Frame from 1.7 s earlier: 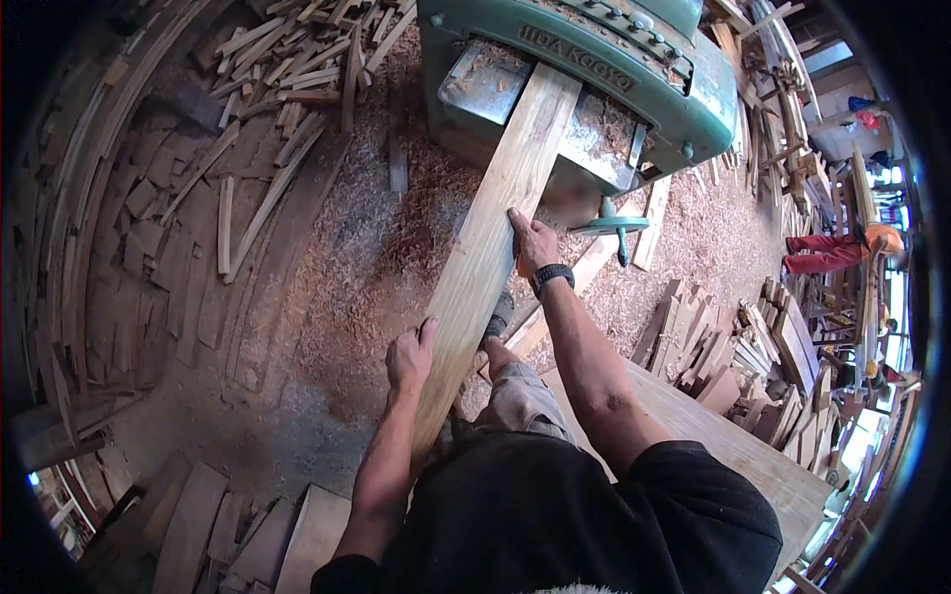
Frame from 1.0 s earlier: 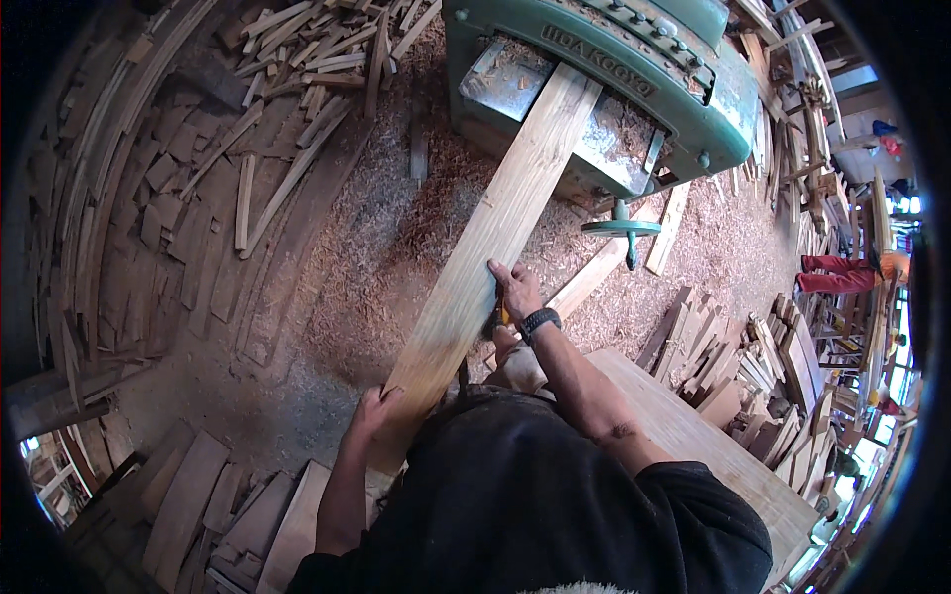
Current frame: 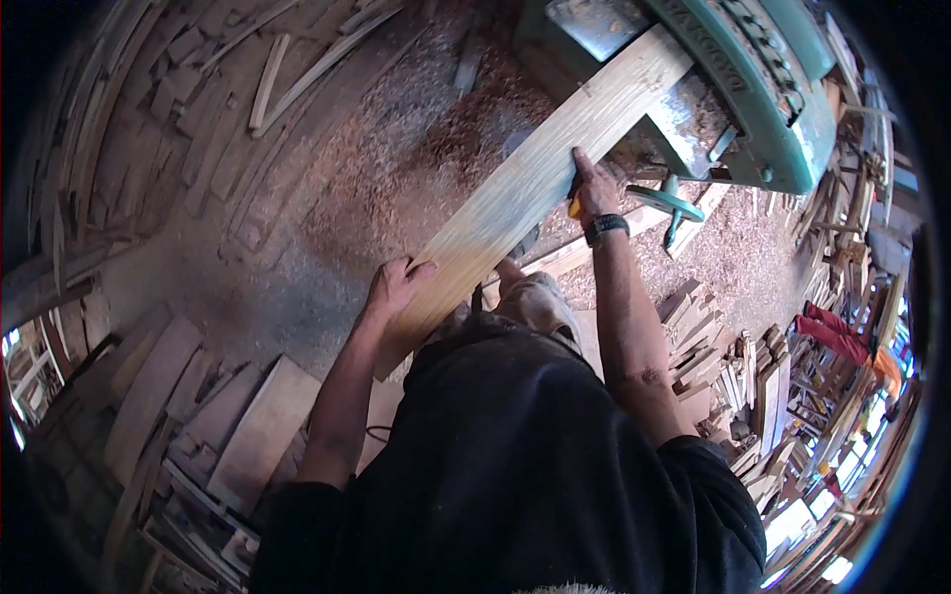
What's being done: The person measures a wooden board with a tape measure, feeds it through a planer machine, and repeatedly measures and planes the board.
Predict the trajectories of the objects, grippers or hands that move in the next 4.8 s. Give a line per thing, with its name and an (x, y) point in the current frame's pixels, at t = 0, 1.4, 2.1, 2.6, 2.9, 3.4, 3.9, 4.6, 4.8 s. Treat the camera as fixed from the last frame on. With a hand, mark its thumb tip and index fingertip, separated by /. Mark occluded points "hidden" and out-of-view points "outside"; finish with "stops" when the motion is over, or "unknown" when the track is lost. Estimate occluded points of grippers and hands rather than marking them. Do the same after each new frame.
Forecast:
long pale wooden board with a knot: (532, 181) (549, 132) (582, 102) (586, 80) (589, 66) (536, 34) outside stops
yellow-orange tape measure: (575, 208) (545, 235) (588, 310) hidden hidden hidden (670, 368) hidden hidden
left hand: (431, 264)/(416, 269) (426, 238)/(411, 249) (458, 203)/(441, 220) (481, 176)/(465, 192) (484, 161)/(464, 179) (489, 121)/(460, 121) (783, 195)/(785, 187) (796, 163)/(799, 158) (794, 163)/(798, 158)
right hand: (574, 145)/(569, 162) (536, 178)/(528, 181) (584, 272)/(575, 271) (575, 354)/(572, 348) (578, 361)/(572, 357) (618, 361)/(611, 362) (678, 346)/(677, 342) (727, 336)/(720, 334) (753, 311)/(748, 310)

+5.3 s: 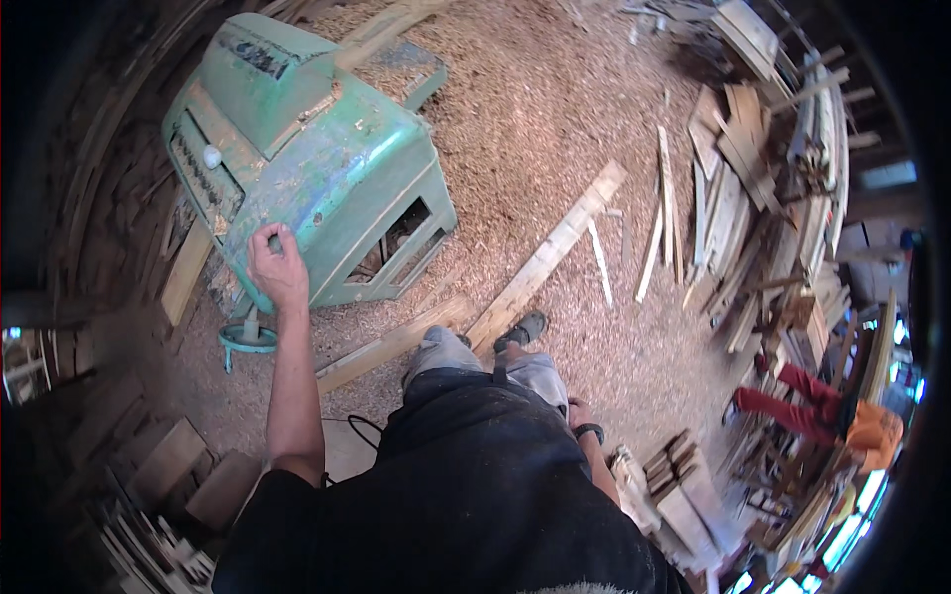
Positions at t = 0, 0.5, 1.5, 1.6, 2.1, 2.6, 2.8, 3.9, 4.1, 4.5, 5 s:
long pale wooden board with a knot: (192, 255) (192, 255) (192, 255) (192, 255) (192, 255) (192, 255) (192, 255) (380, 47) (386, 43) (400, 34) (410, 32)
yellow-orange tape measure: hidden (629, 351) hidden hidden hidden hidden (541, 100) (445, 36) (452, 32) (461, 23) (468, 20)
left hand: (285, 226)/(279, 227) (287, 204)/(287, 213) (282, 42)/(253, 53) (286, 43)/(254, 53) (281, 55)/(244, 63) (278, 55)/(241, 65) stops
right hand: (562, 397)/(562, 396) (615, 331)/(615, 326) (603, 196)/(599, 193) (601, 196)/(598, 193) (595, 174)/(590, 171) (568, 134)/(564, 134) (516, 86)/(513, 91) (421, 15)/(423, 23) (428, 12)/(431, 20) (440, 5)/(441, 12) outside/(453, 3)

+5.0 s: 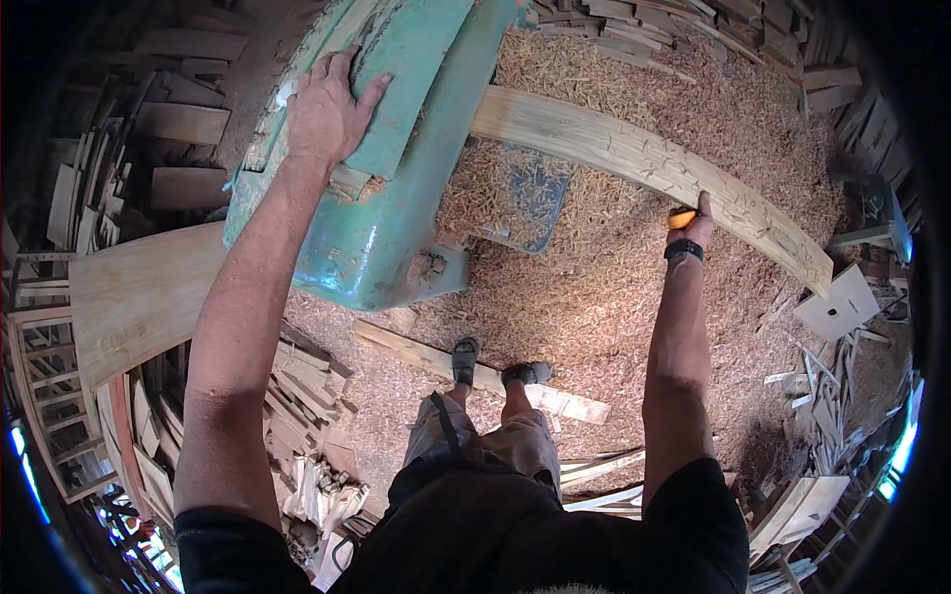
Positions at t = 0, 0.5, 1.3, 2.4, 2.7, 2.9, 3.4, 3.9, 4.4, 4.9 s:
long pale wooden board with a knot: (632, 153) (661, 159) (678, 200) (701, 308) (734, 373) (738, 429) (681, 505) (632, 480) (575, 461) (559, 456)
yellow-orange tape measure: (681, 218) (707, 225) (725, 279) (740, 423) (759, 476) (762, 494) (744, 538) (738, 512) (731, 490) (718, 478)
left hand: (388, 72)/(353, 43) (390, 72)/(354, 42) (388, 74)/(351, 45) (389, 68)/(354, 40) (545, 215)/(558, 160) (607, 285)/(628, 226) (580, 395)/(584, 369) (505, 398)/(513, 399) (516, 406)/(512, 402) (500, 389)/(501, 395)
right hand: (706, 187)/(699, 188) (731, 196)/(722, 197) (751, 257)/(743, 252) (772, 420)/(774, 404) (794, 479)/(799, 460) (798, 503)/(805, 482) (769, 576)/(781, 546) (754, 516)/(764, 475) (766, 468)/(763, 456) (752, 456)/(747, 444)

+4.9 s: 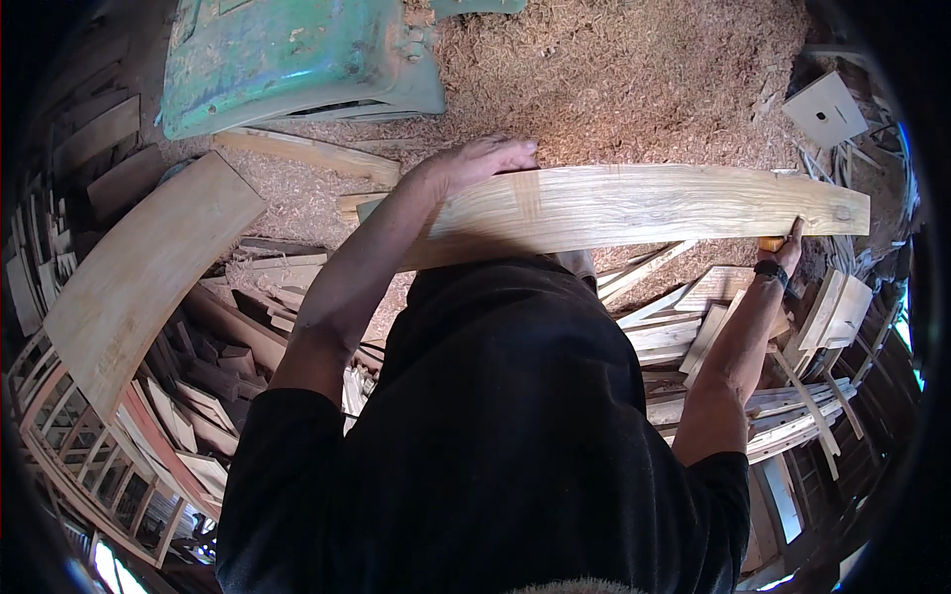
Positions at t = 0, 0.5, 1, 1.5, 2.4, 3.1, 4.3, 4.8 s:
long pale wooden board with a knot: (624, 203) (649, 195) (674, 185) (638, 175) (590, 169) (512, 206) (455, 301) (431, 336)
yellow-orange tape measure: (771, 244) (753, 237) (732, 223) (724, 213) (706, 185) (669, 221) (618, 301) (583, 306)
left hand: (530, 139)/(530, 160) (499, 182)/(494, 180) (465, 200)/(471, 189) (445, 195)/(449, 185) (411, 208)/(409, 182) (378, 234)/(369, 213) (289, 311)/(297, 307) (193, 376)/(209, 337)
right hand: (798, 215)/(788, 204) (788, 208)/(777, 195) (772, 196)/(762, 187) (766, 185)/(751, 171) (763, 171)/(735, 144) (718, 204)/(695, 180) (648, 284)/(639, 271) (632, 305)/(619, 277)

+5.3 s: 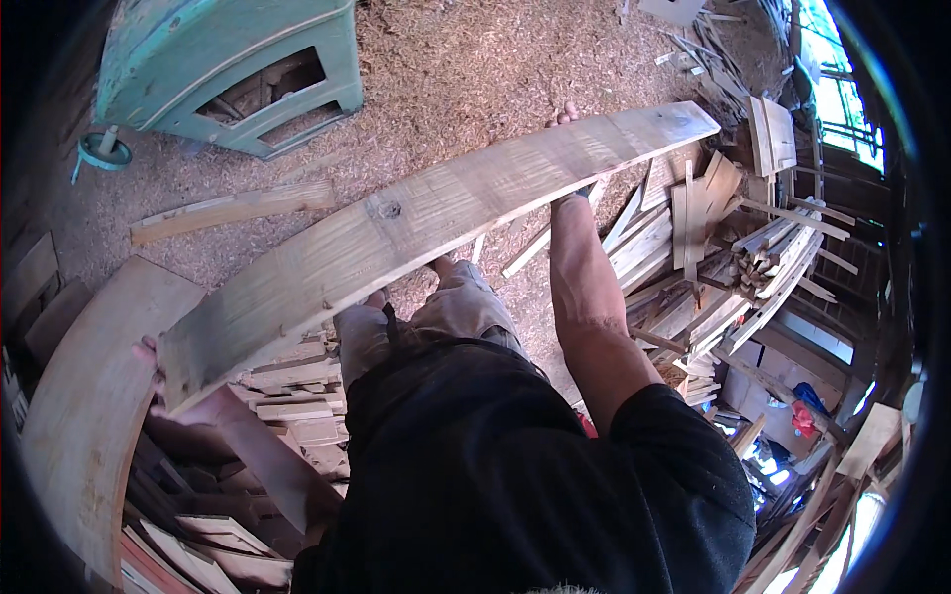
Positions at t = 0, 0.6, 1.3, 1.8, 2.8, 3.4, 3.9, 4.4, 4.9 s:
long pale wooden board with a knot: (453, 200) (409, 223) (370, 184) (353, 138) (404, 141) (368, 173) (376, 185) (374, 197) (375, 255)
yellow-orange tape measure: hidden hidden (543, 157) (546, 141) (526, 171) (548, 173) (559, 174) (562, 171) (573, 160)
left hand: (145, 402)/(137, 355) (156, 380)/(151, 336) (117, 330)/(133, 288) (98, 258)/(117, 241) (132, 241)/(140, 233) (154, 257)/(156, 250) (158, 273)/(168, 267) (168, 301)/(172, 291) (237, 369)/(233, 360)
right hand: (589, 118)/(570, 107) (582, 133)/(544, 115) (594, 125)/(555, 116) (587, 107)/(558, 101) (563, 124)/(544, 130) (569, 137)/(552, 139) (570, 132)/(565, 145) (577, 135)/(563, 139) (591, 120)/(571, 115)

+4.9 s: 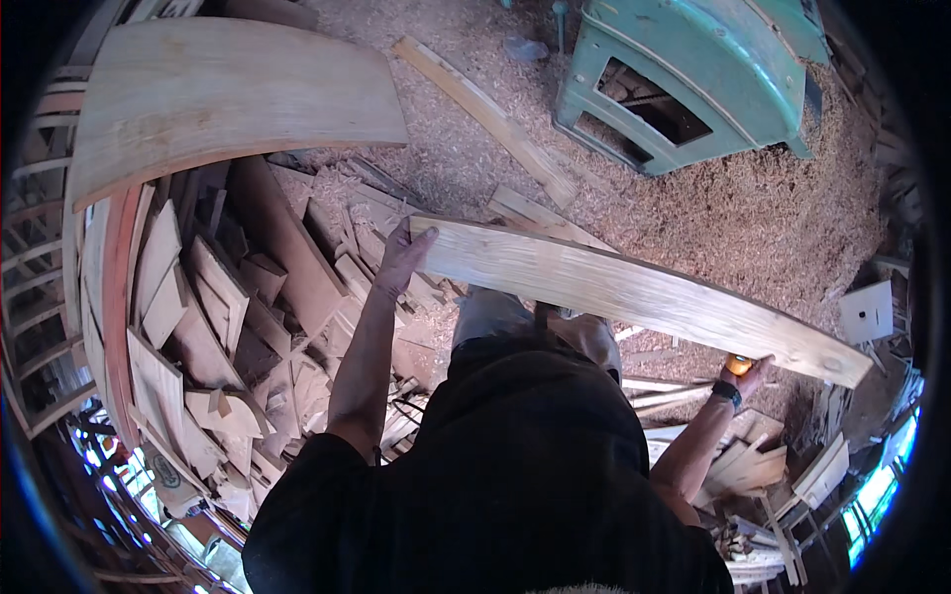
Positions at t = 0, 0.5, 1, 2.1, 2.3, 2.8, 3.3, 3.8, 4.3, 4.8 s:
long pale wooden board with a knot: (632, 294) (570, 264) (555, 242) (561, 225) stops
yellow-orange tape measure: (739, 364) (645, 347) (602, 312) (577, 220) (579, 223) (581, 202) (555, 86) outside outside outside
long tan wooden board: (487, 116) (487, 116) (487, 116) (517, 146) (487, 119) (313, 27) outside outside outside outside
left hand: (434, 227)/(434, 218) (413, 187)/(413, 200) (443, 173)/(436, 184) (457, 262)/(456, 263) (460, 266)/(458, 270) (447, 227)/(452, 229) (406, 84)/(387, 63) (391, 47)/(393, 30) outside outside
right hand: (771, 353)/(763, 338) (668, 322)/(657, 323) (618, 293)/(612, 295) (568, 194)/(569, 200) (568, 197)/(570, 206) (564, 158)/(574, 170) (471, 30)/(465, 14) outside unknown

